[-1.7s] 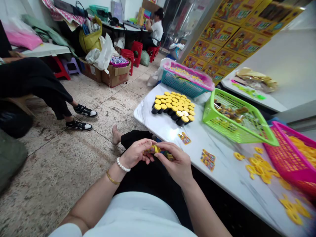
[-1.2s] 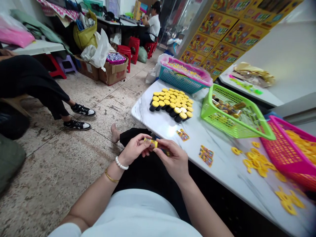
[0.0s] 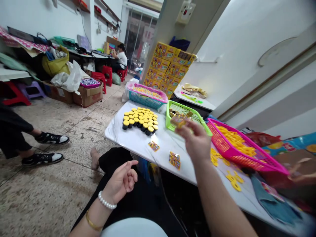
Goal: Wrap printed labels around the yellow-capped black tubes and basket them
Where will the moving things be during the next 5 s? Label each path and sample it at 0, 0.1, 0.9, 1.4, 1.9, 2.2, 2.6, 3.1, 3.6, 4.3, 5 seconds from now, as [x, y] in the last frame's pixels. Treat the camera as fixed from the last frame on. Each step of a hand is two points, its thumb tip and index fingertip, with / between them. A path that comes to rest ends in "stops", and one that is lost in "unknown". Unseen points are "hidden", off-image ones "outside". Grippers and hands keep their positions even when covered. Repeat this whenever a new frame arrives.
printed yellow label: [154, 145] [154, 145] [140, 157] [135, 160] [133, 161] [131, 162] [129, 167] [127, 165] [128, 161] [125, 161] [124, 161]
yellow-capped black tube: [150, 130] [150, 130] [150, 130] [150, 130] [150, 130] [150, 130] [150, 130] [149, 132] [144, 144] [131, 159] [131, 161]
left hand: [132, 161]/[138, 163] [131, 160]/[136, 163] [132, 161]/[132, 162] [131, 163]/[134, 164] [129, 162]/[132, 162] [128, 161]/[126, 165] [131, 162]/[128, 167] [126, 160]/[126, 164] [124, 159]/[124, 160] [122, 156]/[122, 159] [121, 156]/[121, 160]
right hand: [181, 126]/[183, 121] [182, 119]/[190, 109] [143, 155]/[144, 159] [136, 164]/[135, 164] [134, 166]/[132, 165] [130, 165]/[132, 162] [135, 153]/[136, 162] [147, 135]/[150, 133] [143, 145]/[146, 142] [132, 160]/[137, 159] [132, 166]/[135, 161]

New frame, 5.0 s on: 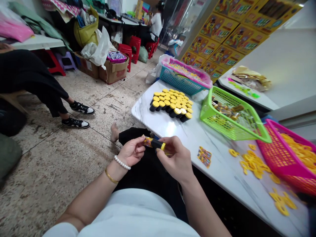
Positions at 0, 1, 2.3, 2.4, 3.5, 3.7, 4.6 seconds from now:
printed yellow label: [148, 142] [172, 154] [197, 171] [194, 166] [177, 163] [174, 163] [172, 167]
yellow-capped black tube: [157, 144] [185, 161] [210, 182] [204, 177] [183, 171] [181, 172] [178, 174]
left hand: [146, 136]/[145, 140] [170, 149]/[164, 153] [221, 185]/[195, 162] [212, 178]/[190, 163] [188, 165]/[174, 166] [188, 168]/[173, 167] [182, 162]/[170, 166]
right hand: [158, 149]/[162, 145] [179, 165]/[187, 156] [214, 188]/[197, 174] [210, 184]/[196, 171] [180, 176]/[183, 165] [178, 174]/[181, 166] [176, 178]/[176, 168]

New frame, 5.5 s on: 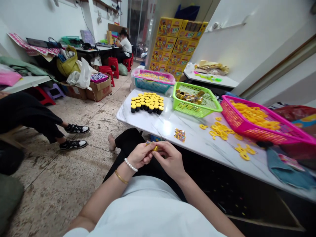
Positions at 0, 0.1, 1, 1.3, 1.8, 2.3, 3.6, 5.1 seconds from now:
printed yellow label: [152, 145] [154, 144] [176, 107] hidden hidden hidden hidden hidden
yellow-capped black tube: [154, 147] [155, 144] [176, 108] hidden hidden hidden hidden hidden
printed yellow label: hidden hidden hidden [180, 134] [180, 132] [145, 142] [124, 129] [128, 129]
yellow-capped black tube: hidden hidden hidden hidden hidden hidden [133, 108] [135, 128]
left hand: [156, 140]/[153, 150] [151, 136]/[152, 149] [149, 135]/[152, 142] [149, 137]/[149, 142] [155, 142]/[152, 147] [147, 136]/[144, 143] [123, 124]/[126, 130] [120, 125]/[123, 129]
right hand: [154, 150]/[154, 143] [155, 148]/[156, 141] [176, 106]/[177, 107] [181, 117]/[182, 116] [182, 129]/[182, 132] [144, 137]/[145, 143] [137, 108]/[130, 105] [134, 131]/[138, 126]

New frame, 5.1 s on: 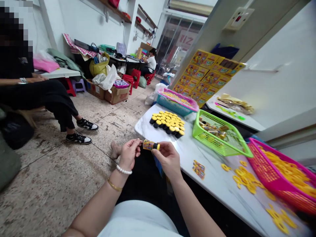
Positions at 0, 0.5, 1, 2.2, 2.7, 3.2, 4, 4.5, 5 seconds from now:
printed yellow label: [148, 145] [146, 150] [147, 153] [155, 158] [155, 159] [155, 159] hidden hidden hidden
yellow-capped black tube: [155, 146] [151, 153] [151, 155] [156, 160] [156, 161] [157, 162] hidden hidden hidden
printed yellow label: hidden hidden hidden [198, 167] [198, 167] [198, 167] [197, 168] [208, 158] [162, 155]
left hand: [141, 138]/[141, 142] [152, 147]/[150, 149] [155, 152]/[153, 152] [158, 154]/[154, 161] [155, 150]/[154, 163] [159, 156]/[156, 166] [160, 158]/[159, 160] [162, 156]/[159, 160] [161, 155]/[160, 156]
right hand: [153, 149]/[158, 145] [151, 157]/[151, 150] [151, 158]/[152, 153] [158, 162]/[159, 159] [158, 162]/[158, 159] [157, 166]/[157, 162] [200, 168]/[199, 167] [213, 158]/[211, 161] [165, 155]/[170, 149]

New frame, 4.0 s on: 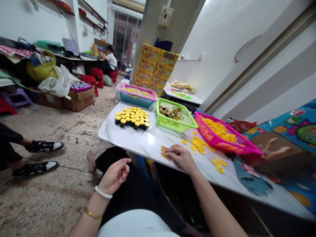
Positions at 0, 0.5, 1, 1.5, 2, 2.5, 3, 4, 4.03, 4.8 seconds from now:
printed yellow label: [165, 151] [169, 141] [130, 155] [134, 158] [131, 158] [130, 158] [121, 154] [113, 150] stops
left hand: [128, 158]/[130, 160] [130, 157]/[129, 160] [126, 157]/[127, 158] [125, 156]/[124, 159] [124, 158]/[127, 158] [122, 157]/[124, 159] [120, 154]/[120, 156] [109, 150]/[108, 150] [109, 150]/[109, 150] [110, 150]/[111, 150]
right hand: [165, 152]/[165, 151] [171, 141]/[171, 143] [131, 154]/[136, 145] [133, 152]/[134, 156] [133, 153]/[133, 157] [132, 155]/[133, 158] [123, 152]/[124, 158] [118, 146]/[120, 141] [118, 146]/[120, 142] [117, 149]/[119, 146]

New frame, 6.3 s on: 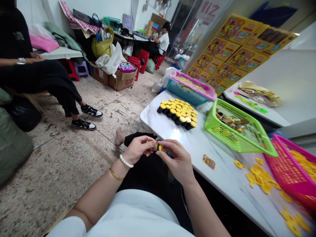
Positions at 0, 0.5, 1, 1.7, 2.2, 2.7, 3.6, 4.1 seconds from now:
printed yellow label: [154, 146] [158, 146] [158, 150] [159, 150] [159, 154] [159, 152] [157, 152] [154, 148]
yellow-capped black tube: [157, 147] [160, 148] [161, 151] [161, 151] [160, 156] [161, 156] [158, 154] [156, 151]
left hand: [158, 142]/[157, 143] [157, 142]/[156, 144] [166, 153]/[163, 148] [163, 157]/[165, 151] [162, 147]/[159, 153] [161, 149]/[164, 149] [163, 147]/[156, 152] [164, 150]/[159, 150]
right hand: [158, 150]/[158, 143] [163, 152]/[163, 147] [161, 156]/[164, 151] [165, 153]/[163, 155] [163, 157]/[160, 149] [164, 156]/[164, 154] [158, 157]/[160, 152] [162, 150]/[160, 153]

